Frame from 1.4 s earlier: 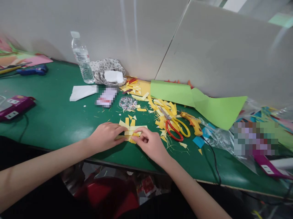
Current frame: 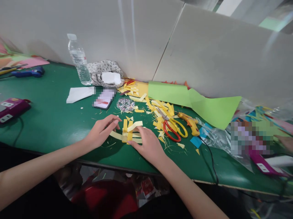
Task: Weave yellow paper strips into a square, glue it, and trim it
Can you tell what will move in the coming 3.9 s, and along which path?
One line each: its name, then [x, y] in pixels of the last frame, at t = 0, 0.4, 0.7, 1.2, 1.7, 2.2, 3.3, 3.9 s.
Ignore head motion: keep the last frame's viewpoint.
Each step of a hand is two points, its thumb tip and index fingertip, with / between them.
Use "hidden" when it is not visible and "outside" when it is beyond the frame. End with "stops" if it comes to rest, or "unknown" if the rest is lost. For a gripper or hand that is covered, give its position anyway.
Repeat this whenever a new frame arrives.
left hand: [117, 120]/[121, 121] [124, 134]/[132, 134] [124, 142]/[133, 140] [131, 146]/[134, 128] [131, 147]/[133, 128] [129, 133]/[127, 124] [123, 137]/[132, 138] [124, 127]/[129, 128]
right hand: [129, 141]/[133, 129] [138, 136]/[141, 123] [134, 136]/[133, 131] [132, 142]/[130, 137] [132, 143]/[130, 135] [132, 146]/[133, 133] [132, 146]/[132, 134] [136, 139]/[139, 123]

